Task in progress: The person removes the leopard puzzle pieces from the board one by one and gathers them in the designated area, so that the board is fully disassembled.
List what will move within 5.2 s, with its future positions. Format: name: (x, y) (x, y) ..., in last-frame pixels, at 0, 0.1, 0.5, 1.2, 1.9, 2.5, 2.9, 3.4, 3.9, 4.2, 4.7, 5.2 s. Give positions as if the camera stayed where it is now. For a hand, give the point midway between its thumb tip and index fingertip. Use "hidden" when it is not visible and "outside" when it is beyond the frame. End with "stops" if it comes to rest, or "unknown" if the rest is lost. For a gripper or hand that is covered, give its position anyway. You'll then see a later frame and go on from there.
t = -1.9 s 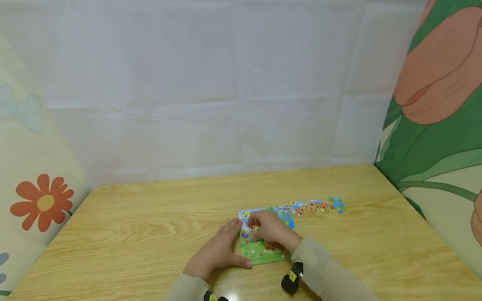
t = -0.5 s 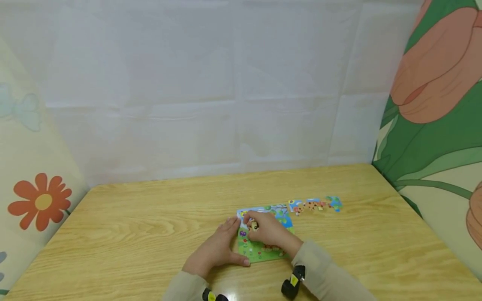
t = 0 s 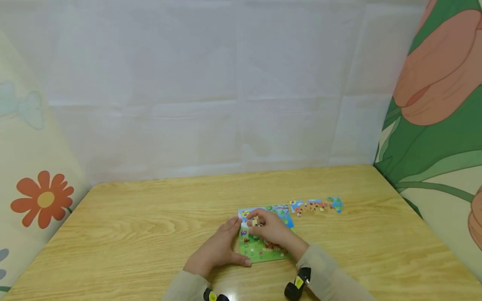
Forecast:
leopard cheek puzzle piece with purple flowers: (252, 226) (253, 225) (260, 223) (276, 218) (292, 219) (300, 218) (302, 219) stops
right hand: (232, 222) (233, 221) (239, 213) (256, 209) (272, 210) (283, 210) (286, 212) (286, 215) (286, 216) (287, 217) (288, 218) (280, 204)

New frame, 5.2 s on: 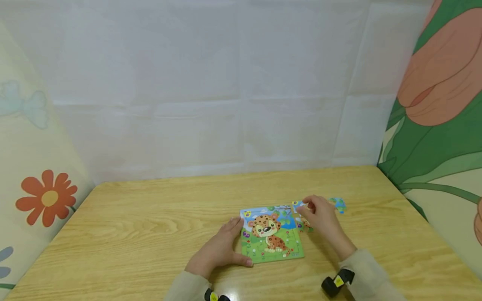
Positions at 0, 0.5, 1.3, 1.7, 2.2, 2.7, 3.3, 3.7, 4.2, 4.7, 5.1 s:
leopard nose puzzle piece: (270, 232) (270, 232) (270, 232) (268, 231) (268, 231) (267, 229) (268, 228) (269, 227) (275, 224) (285, 221) (294, 218)
right hand: (282, 204) (259, 209) (248, 226) (249, 228) (250, 228) (251, 227) (250, 226) (251, 224) (255, 215) (265, 207) (274, 204)

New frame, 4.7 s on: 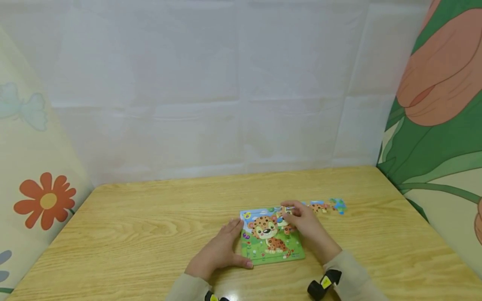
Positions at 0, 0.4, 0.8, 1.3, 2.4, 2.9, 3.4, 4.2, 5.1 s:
leopard nose puzzle piece: (285, 222) (294, 219) (302, 219) (311, 219) (324, 221) stops
right hand: (265, 208) (273, 205) (282, 204) (291, 205) (305, 209) (306, 212) (308, 214) (297, 208) (262, 230)

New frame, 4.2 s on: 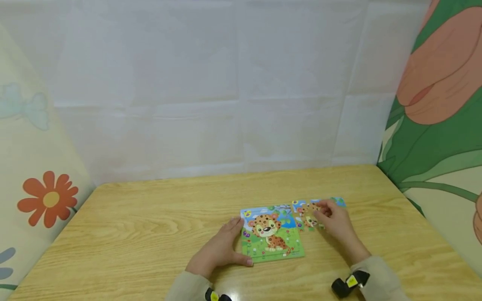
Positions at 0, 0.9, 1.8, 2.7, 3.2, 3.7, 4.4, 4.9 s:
blue and green pond puzzle piece: (288, 227) (288, 227) (285, 226) (286, 226) (285, 226) (291, 223) (315, 218) (330, 217)
right hand: (297, 207) (262, 228) (264, 228) (263, 227) (261, 218) (271, 211) (293, 206) (305, 207)

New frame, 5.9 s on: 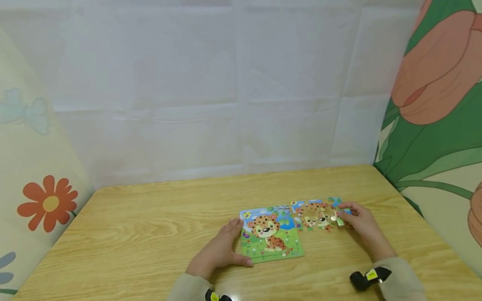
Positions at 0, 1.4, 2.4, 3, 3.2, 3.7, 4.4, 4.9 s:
right hand: (320, 208) (326, 213) (311, 201) (285, 209) (276, 215) (252, 230) (234, 245) (238, 245)

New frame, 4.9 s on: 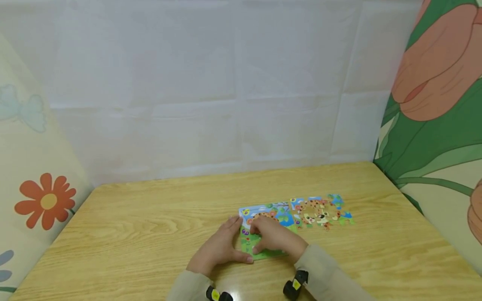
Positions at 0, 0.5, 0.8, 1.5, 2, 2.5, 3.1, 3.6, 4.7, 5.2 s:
green grass corner puzzle piece: (251, 245) (251, 244) (251, 245) (256, 245) (270, 231) (290, 228) (307, 232) (311, 237) (309, 240) hidden
right hand: (237, 242) (238, 241) (238, 241) (236, 230) (250, 216) (272, 215) (288, 219) (291, 226) (281, 217) (259, 234)

